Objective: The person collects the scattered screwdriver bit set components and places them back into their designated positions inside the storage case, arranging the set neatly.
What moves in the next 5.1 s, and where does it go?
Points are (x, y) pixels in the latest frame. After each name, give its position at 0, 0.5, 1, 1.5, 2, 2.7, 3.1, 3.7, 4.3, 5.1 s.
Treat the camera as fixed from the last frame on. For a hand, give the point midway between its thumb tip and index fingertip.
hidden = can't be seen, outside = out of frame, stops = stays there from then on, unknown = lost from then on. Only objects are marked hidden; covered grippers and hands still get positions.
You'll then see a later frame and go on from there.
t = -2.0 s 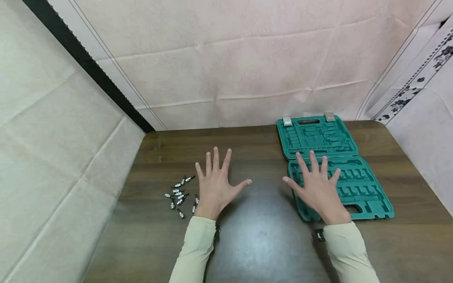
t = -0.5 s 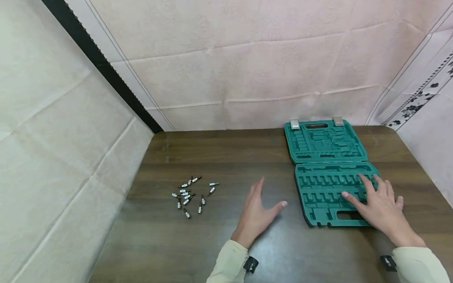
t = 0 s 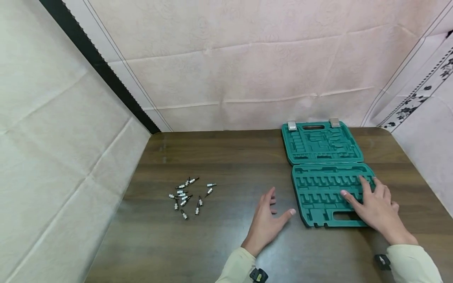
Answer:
green plastic tool case: (331, 169) (331, 169) (328, 170) (327, 170) (323, 173) (312, 175) (307, 175) (299, 176) (289, 178) (278, 178)
left hand: (282, 197) (292, 203) (295, 205) (295, 208) (290, 211) (278, 213) (271, 215) (262, 217) (252, 219) (239, 219)
right hand: (352, 182) (369, 181) (372, 185) (376, 187) (371, 190) (361, 194) (355, 195) (344, 195) (333, 196) (319, 195)

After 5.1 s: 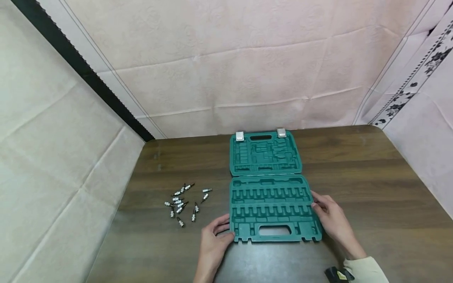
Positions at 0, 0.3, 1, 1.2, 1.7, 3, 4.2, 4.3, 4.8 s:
silver socket with black bit: (205, 197) (205, 197) (205, 197) (205, 197) (205, 197) (205, 197) (214, 198) (216, 198) (218, 195)
left hand: (230, 225) (230, 225) (230, 221) (230, 220) (221, 209) (208, 201) (213, 200) (214, 199) (217, 197)

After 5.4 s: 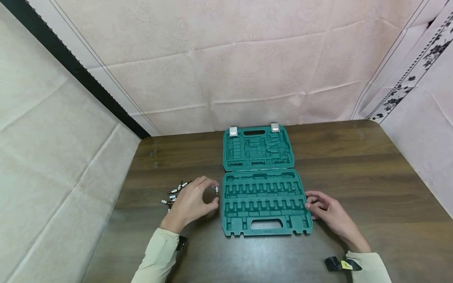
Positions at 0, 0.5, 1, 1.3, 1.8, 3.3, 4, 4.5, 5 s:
silver socket with black bit: (217, 190) (225, 189) (229, 189) (232, 188) stops
left hand: (216, 193) (224, 191) (229, 191) (231, 190) (233, 190) (234, 191) (229, 188) (215, 183) (206, 188)

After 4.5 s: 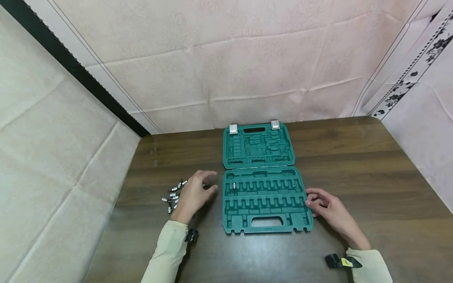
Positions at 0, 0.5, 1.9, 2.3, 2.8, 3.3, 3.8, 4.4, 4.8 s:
silver socket with black bit: hidden (204, 186) (204, 185) (204, 187) (204, 187) (207, 187) (215, 190) (224, 197) (228, 200)
left hand: (215, 181) (206, 186) (204, 187) (205, 188) (205, 188) (208, 188) (215, 191) (225, 199) (228, 201)

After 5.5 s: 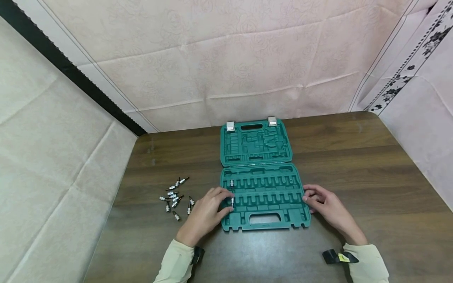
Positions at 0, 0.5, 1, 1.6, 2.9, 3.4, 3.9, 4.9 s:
silver socket with black bit: (192, 201) (192, 201) (192, 201) (192, 201) (192, 201) (193, 203) (196, 203) (202, 200)
left hand: (233, 203) (234, 203) (234, 203) (233, 204) (202, 202) (190, 203) (195, 203) (203, 201)

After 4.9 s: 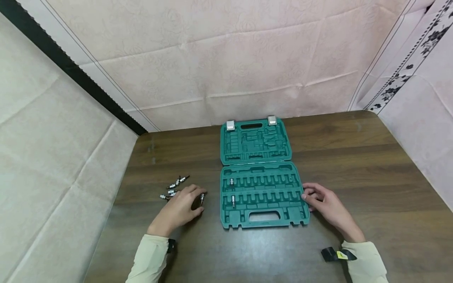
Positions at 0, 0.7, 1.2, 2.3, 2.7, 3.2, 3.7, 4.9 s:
silver socket with black bit: (202, 198) (203, 197) (212, 194) (232, 183) (236, 182) stops
left hand: (203, 200) (203, 199) (212, 195) (231, 184) (236, 183) stops

